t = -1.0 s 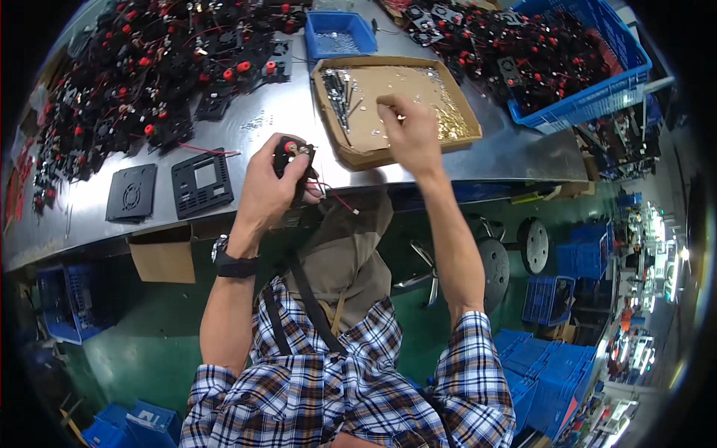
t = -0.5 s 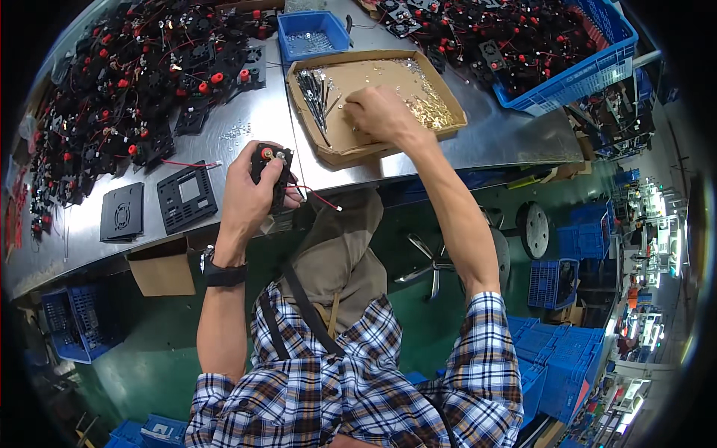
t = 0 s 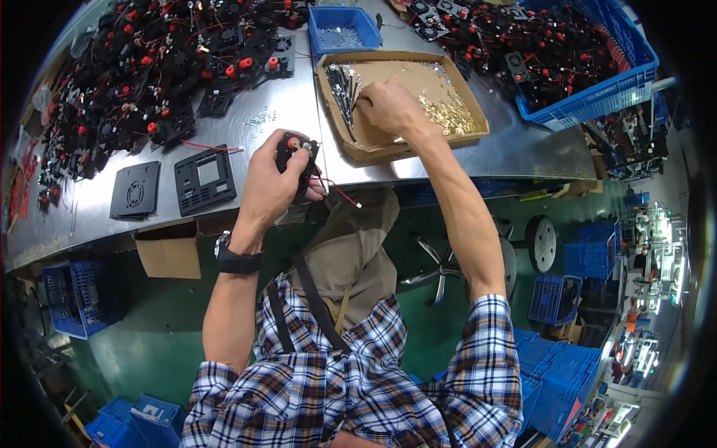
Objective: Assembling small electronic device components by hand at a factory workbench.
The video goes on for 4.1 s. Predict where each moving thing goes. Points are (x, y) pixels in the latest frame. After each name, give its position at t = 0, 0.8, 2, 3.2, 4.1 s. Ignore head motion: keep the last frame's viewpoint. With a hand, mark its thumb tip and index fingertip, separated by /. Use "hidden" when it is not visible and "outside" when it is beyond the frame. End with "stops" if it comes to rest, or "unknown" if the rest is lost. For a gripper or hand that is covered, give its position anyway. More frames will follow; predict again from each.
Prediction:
black plastic assembly with red knob and wires: (297, 155) (295, 154) (306, 153) (306, 151) (313, 149)
right hand: (367, 101)/(367, 103) (304, 135)/(308, 131) (312, 146)/(321, 144) (301, 141)/(322, 142) (311, 136)/(332, 139)

